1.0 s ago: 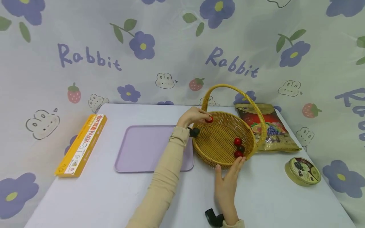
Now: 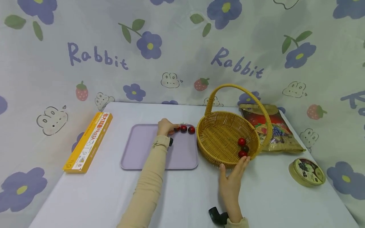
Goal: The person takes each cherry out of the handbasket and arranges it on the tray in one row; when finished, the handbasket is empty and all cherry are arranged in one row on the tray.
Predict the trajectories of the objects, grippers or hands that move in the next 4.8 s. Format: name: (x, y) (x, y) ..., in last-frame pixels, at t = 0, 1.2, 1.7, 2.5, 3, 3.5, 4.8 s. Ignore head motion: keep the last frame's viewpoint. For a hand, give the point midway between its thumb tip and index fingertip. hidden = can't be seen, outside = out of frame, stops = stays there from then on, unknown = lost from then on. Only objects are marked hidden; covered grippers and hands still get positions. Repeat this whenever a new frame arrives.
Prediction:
red cherry: (242, 142) (242, 142) (246, 142) (223, 121) (176, 116) (166, 127) (168, 129)
left hand: (173, 128) (240, 135) (247, 141) (221, 120) (173, 115) (163, 127) (178, 108)

